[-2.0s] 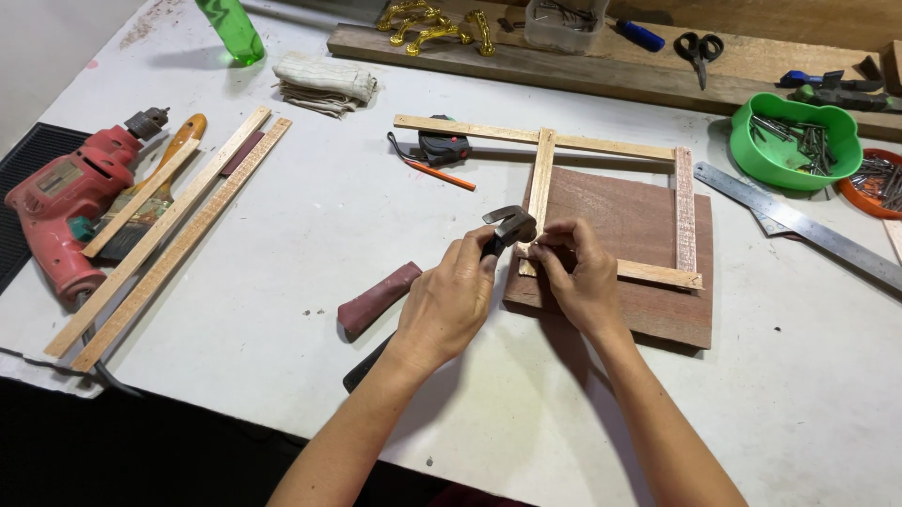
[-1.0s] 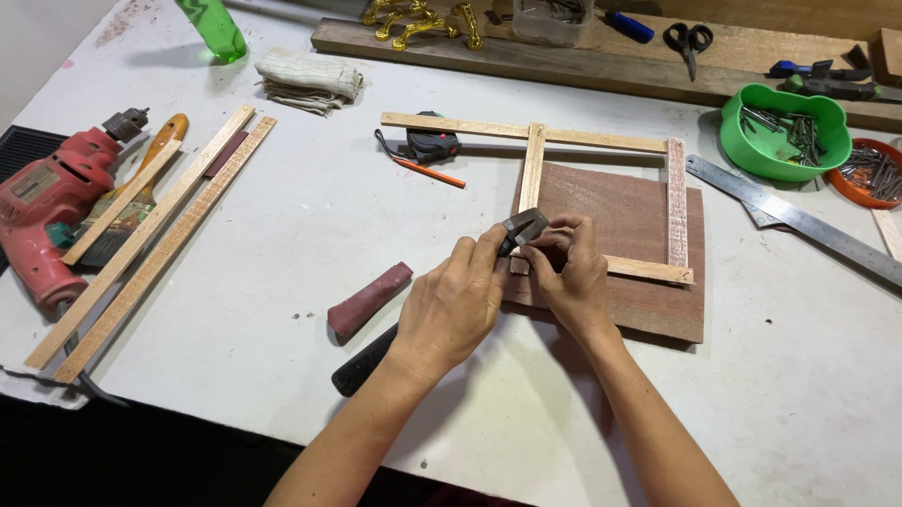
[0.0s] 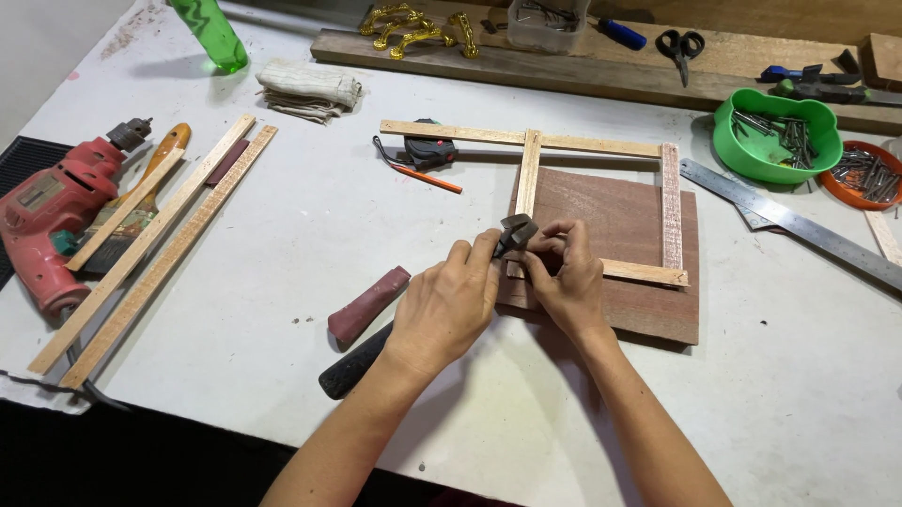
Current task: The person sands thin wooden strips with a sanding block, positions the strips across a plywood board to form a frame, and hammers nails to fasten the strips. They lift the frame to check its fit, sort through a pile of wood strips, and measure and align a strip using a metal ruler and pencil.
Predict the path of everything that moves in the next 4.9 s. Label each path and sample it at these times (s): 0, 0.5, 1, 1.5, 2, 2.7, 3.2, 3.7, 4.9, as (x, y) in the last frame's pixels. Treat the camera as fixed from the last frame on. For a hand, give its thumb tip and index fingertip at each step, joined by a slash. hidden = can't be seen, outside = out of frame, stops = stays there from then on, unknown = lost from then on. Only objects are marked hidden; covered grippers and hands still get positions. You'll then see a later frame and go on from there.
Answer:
left hand: (492, 269)/(489, 231) (486, 266)/(484, 232) (490, 256)/(483, 220) (482, 248)/(478, 221) (506, 267)/(504, 230) (505, 267)/(501, 230) (501, 273)/(499, 233) (503, 274)/(500, 235) (486, 257)/(484, 225)
right hand: (524, 251)/(548, 232) (528, 255)/(544, 222) (526, 253)/(547, 219) (527, 255)/(550, 221) (526, 253)/(552, 223) (527, 250)/(551, 230) (527, 251)/(548, 231) (528, 249)/(544, 232) (529, 261)/(540, 216)

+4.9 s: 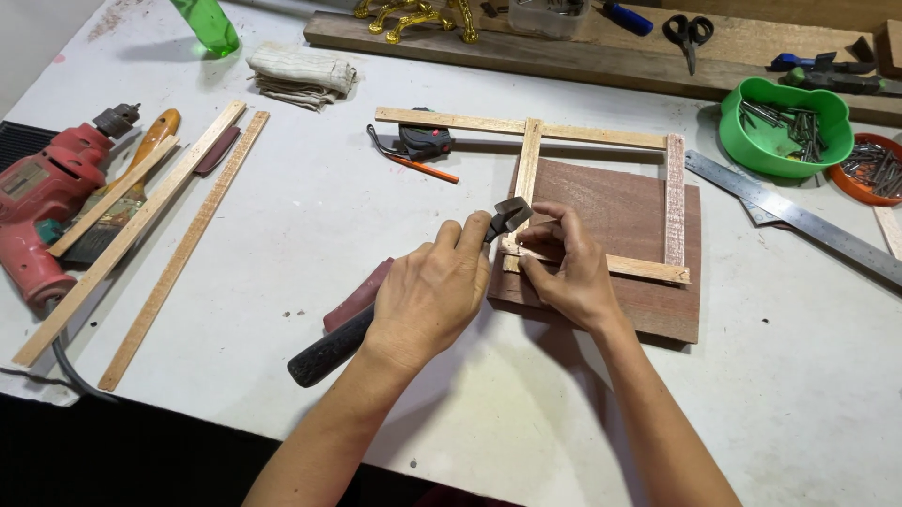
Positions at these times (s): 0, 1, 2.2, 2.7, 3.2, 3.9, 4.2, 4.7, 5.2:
claw hammer with black handle: (411, 292) (423, 295) (400, 285) (313, 251) (256, 212) (268, 206) (265, 200) (265, 182) (265, 182)
nailed wooden strip frame: (595, 199) (595, 199) (595, 199) (595, 199) (595, 199) (595, 199) (595, 199) (595, 199) (572, 186)
left hand: (479, 252)/(477, 219) (499, 264)/(497, 228) (461, 258)/(457, 219) (355, 224)/(349, 188) (285, 166)/(277, 148) (293, 157)/(286, 141) (296, 147)/(283, 119) (454, 165)/(445, 140) (523, 202)/(501, 191)
right hand: (525, 255)/(537, 208) (523, 253)/(546, 195) (514, 251)/(515, 211) (388, 237)/(370, 174) (328, 175)/(296, 124) (324, 158)/(301, 121) (333, 162)/(308, 123) (469, 173)/(463, 136) (633, 209)/(654, 183)

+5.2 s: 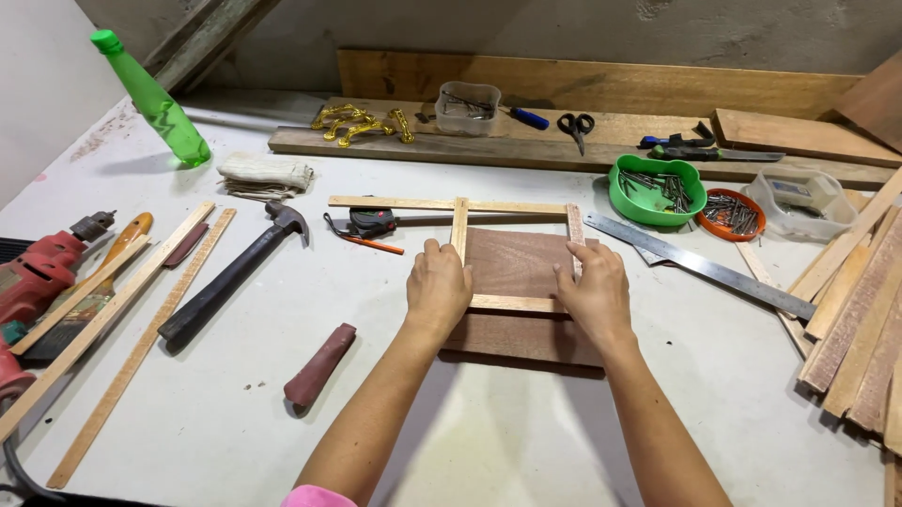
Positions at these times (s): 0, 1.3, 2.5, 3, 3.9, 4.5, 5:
nailed wooden strip frame: (513, 255) (517, 253) (356, 229) (232, 243) outside outside outside
left hand: (468, 271)/(448, 263) (465, 271)/(453, 266) (289, 302)/(254, 288) (168, 322)/(118, 312) outside outside outside
right hand: (559, 268)/(571, 246) (581, 281)/(609, 245) (438, 267)/(460, 228) (314, 268)/(321, 220) (88, 242)/(55, 193) outside outside

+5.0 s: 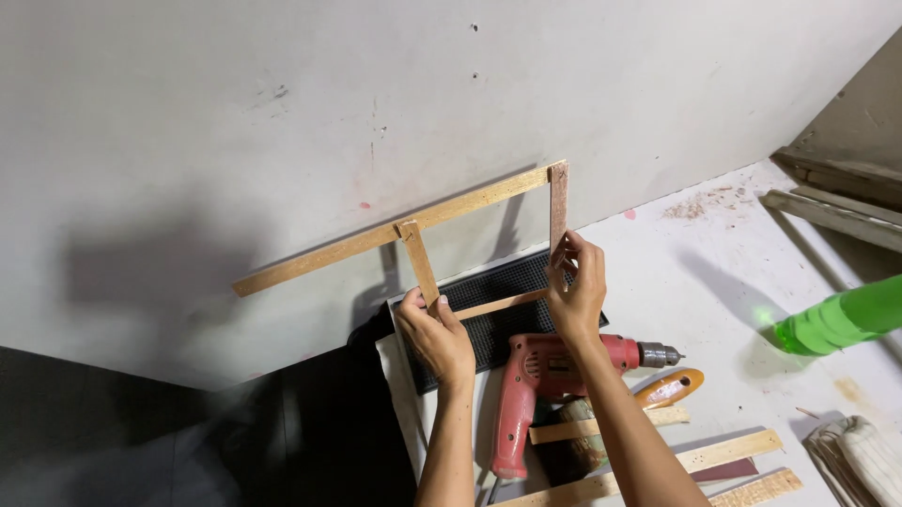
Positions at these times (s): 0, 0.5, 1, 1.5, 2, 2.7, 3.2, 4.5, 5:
left hand: (443, 299)/(420, 289) (444, 291)/(420, 281) (446, 293)/(418, 280) (445, 294)/(420, 277) (451, 293)/(416, 280) (557, 351)/(553, 324) outside/(680, 473) outside outside
right hand: (555, 266)/(569, 230) (549, 267)/(559, 231) (551, 268)/(559, 230) (548, 267)/(558, 228) (550, 268)/(565, 225) (590, 351)/(594, 307) (677, 506)/(693, 464) outside outside

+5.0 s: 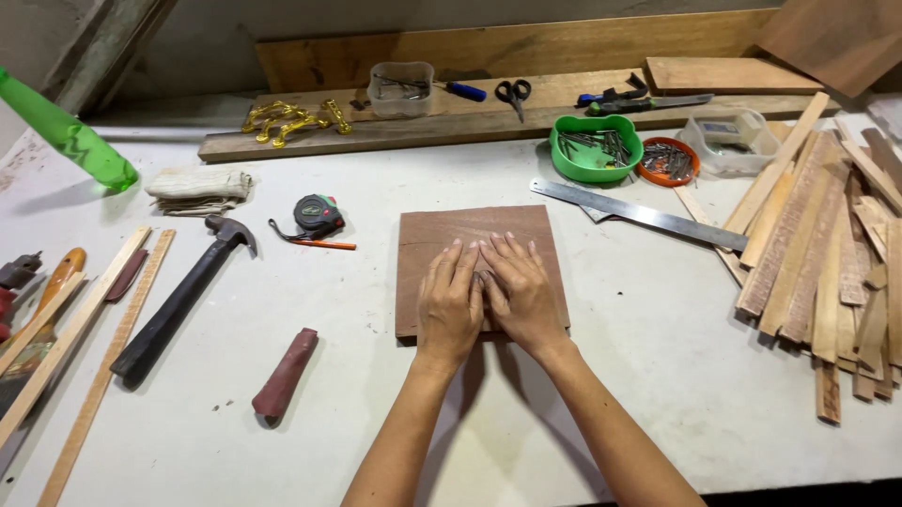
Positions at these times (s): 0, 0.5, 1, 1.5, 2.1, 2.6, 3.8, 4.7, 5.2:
long reddish speckled wooden strip: (784, 225) (784, 225) (784, 225) (784, 225) (778, 196) (764, 189) (820, 183) (762, 197) (743, 204)
left hand: (476, 276)/(472, 245) (590, 268)/(596, 237) (736, 255)/(756, 224) (783, 242)/(809, 211) (769, 235)/(764, 202) (759, 195)/(757, 179) (773, 243)/(796, 214) (748, 212)/(755, 196) (785, 245)/(798, 228)
right hand: (486, 275)/(481, 243) (597, 266)/(598, 237) (746, 258)/(757, 231) (802, 248)/(809, 223) (801, 260)/(853, 228) (838, 274)/(867, 235) (811, 265)/(832, 246) (816, 272)/(823, 265) (786, 266)/(803, 259)

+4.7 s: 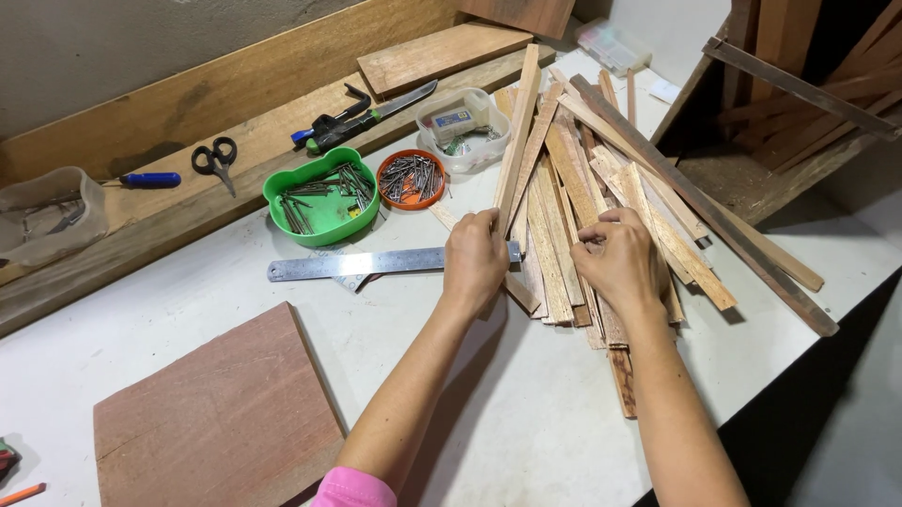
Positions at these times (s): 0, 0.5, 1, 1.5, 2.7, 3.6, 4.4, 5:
short pale wooden strip: hidden hidden hidden hidden (403, 378) (334, 439) outside outside
long light wooden strip: hidden (532, 162) (533, 165) (532, 177) (504, 220) (504, 220) hidden hidden
left hand: (492, 235)/(493, 213) (537, 257)/(541, 233) (536, 264)/(538, 239) (524, 276)/(526, 251) (370, 390)/(385, 361) (301, 456)/(313, 431) outside outside
right hand: (584, 255)/(587, 244) (558, 260)/(569, 246) (570, 247)/(571, 249) (580, 247)/(579, 255) (420, 393)/(424, 369) (350, 453)/(326, 429) outside outside

